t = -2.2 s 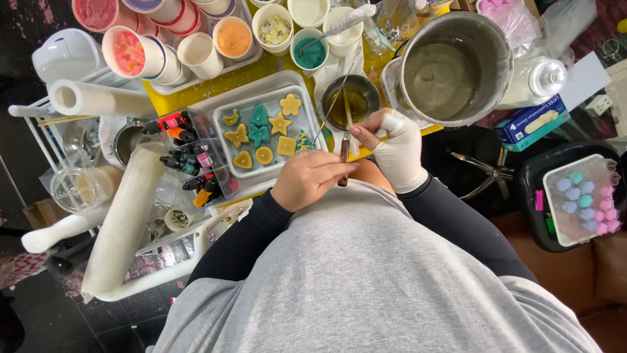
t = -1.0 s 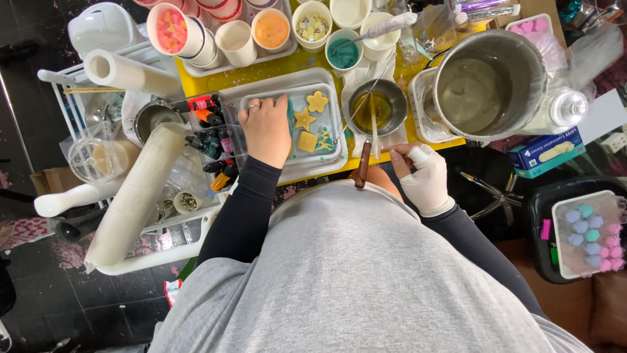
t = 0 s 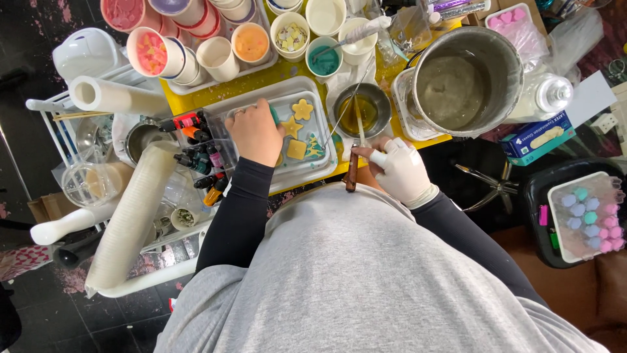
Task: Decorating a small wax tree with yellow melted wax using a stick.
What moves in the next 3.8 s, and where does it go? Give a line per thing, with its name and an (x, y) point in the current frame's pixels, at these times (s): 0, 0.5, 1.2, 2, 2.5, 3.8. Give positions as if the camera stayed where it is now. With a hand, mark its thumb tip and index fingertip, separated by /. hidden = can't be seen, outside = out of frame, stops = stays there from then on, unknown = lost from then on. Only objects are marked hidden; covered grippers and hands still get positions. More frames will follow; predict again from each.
plastic pipette stick: (361, 127) (370, 140) (384, 130) stops
left hand: (279, 128)/(266, 115) (281, 124)/(267, 102) (274, 126)/(261, 106) (278, 124)/(260, 98) (277, 125)/(262, 111) (281, 121)/(264, 102)
right hand: (375, 164)/(356, 150) (373, 153)/(372, 143) (387, 141)/(393, 133) (392, 140)/(394, 135) stops

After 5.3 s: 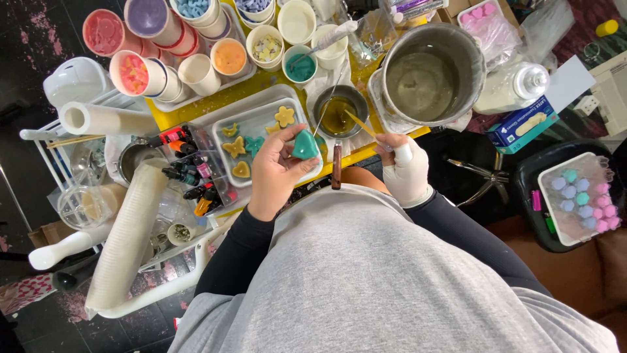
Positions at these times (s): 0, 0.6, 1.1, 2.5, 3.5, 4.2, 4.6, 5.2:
teal wax tree: (305, 146) (336, 139) (348, 144) (345, 121) stops
plastic pipette stick: (369, 130) (420, 98) (417, 96) (423, 101) (419, 102) (424, 103) (418, 98) (416, 97)
left hand: (317, 160)/(305, 127) (347, 154)/(337, 122) (363, 163)/(348, 125) (357, 136)/(343, 98) stops
right hand: (377, 145)/(382, 137) (474, 101)/(464, 94) (460, 93)/(454, 88) (488, 104)/(472, 97) (480, 102)/(464, 97) (493, 98)/(475, 97) (483, 95)/(465, 90) (477, 94)/(464, 91)

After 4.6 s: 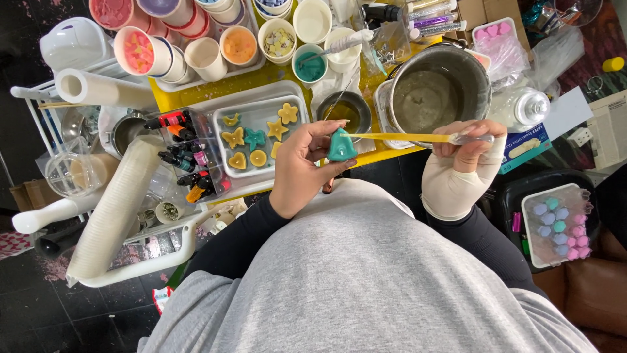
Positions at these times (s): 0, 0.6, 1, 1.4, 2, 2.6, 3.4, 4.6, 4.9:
right hand: (483, 147)/(467, 137) (478, 146)/(465, 138) (481, 147)/(467, 139) (478, 147)/(465, 139) (480, 147)/(466, 139) (484, 148)/(471, 140) (484, 146)/(471, 140) (485, 148)/(472, 142) (500, 148)/(483, 141)

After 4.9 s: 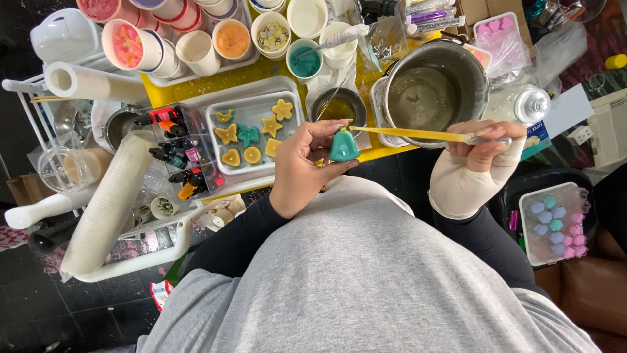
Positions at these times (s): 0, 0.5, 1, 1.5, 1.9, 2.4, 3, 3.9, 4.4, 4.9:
plastic pipette stick: (429, 134) (424, 134) (424, 134) (425, 135) (425, 136) (426, 137) (427, 137) (431, 141) (441, 139) (434, 135)
left hand: (355, 163)/(339, 131) (355, 162)/(340, 128) (356, 162)/(342, 128) (356, 161)/(340, 128) (355, 162)/(341, 128) (356, 161)/(342, 128) (356, 162)/(342, 129) (355, 161)/(346, 122) (354, 162)/(330, 114) (358, 162)/(326, 103)
right hand: (500, 145)/(483, 139) (489, 140)/(475, 136) (488, 143)/(474, 139) (490, 142)/(476, 139) (488, 144)/(474, 140) (491, 145)/(475, 141) (494, 146)/(478, 142) (502, 151)/(485, 144) (522, 149)/(498, 143) (507, 145)/(487, 138)

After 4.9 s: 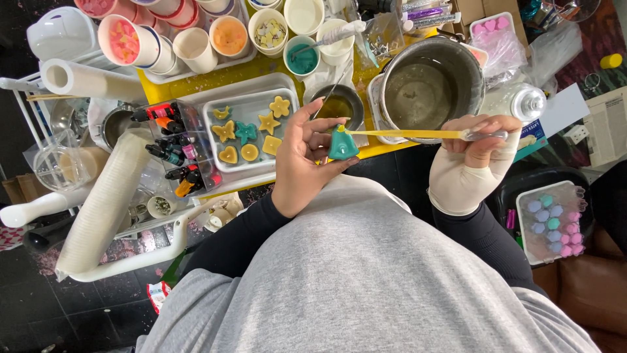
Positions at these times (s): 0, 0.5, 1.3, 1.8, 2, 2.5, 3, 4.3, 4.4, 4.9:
teal wax tree: (342, 144) (344, 143) (345, 144) (345, 144) (344, 144) (345, 142) (345, 142) (302, 128) stops
plastic pipette stick: (427, 133) (425, 132) (421, 136) (421, 136) (420, 139) (423, 136) (420, 139) (360, 139) stops
left hand: (353, 160)/(321, 102) (356, 160)/(319, 98) (354, 160)/(320, 98) (355, 160)/(319, 98) (355, 160)/(320, 98) (355, 159)/(320, 97) (356, 158)/(319, 95) (317, 143)/(270, 92) stops
right hand: (499, 143)/(479, 137) (492, 141)/(476, 135) (483, 144)/(470, 139) (486, 145)/(471, 140) (483, 149)/(469, 142) (487, 147)/(472, 140) (485, 150)/(470, 143) (358, 151)/(363, 150) stops

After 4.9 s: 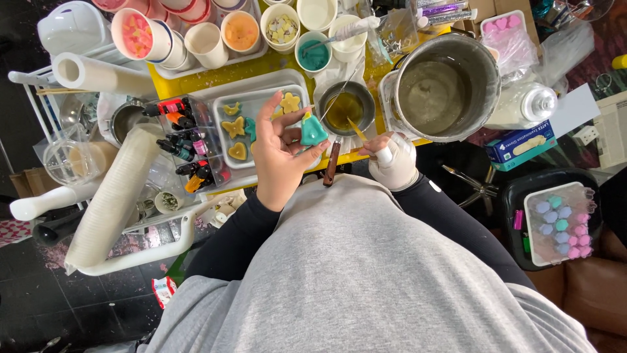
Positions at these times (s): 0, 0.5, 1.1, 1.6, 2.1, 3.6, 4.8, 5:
right hand: (363, 149)/(368, 149) (365, 148)/(368, 147) (368, 154)/(376, 148) (376, 158)/(389, 151) (378, 157)/(383, 156) (372, 145)/(379, 142) (367, 148)/(370, 134) (371, 150)/(373, 131)

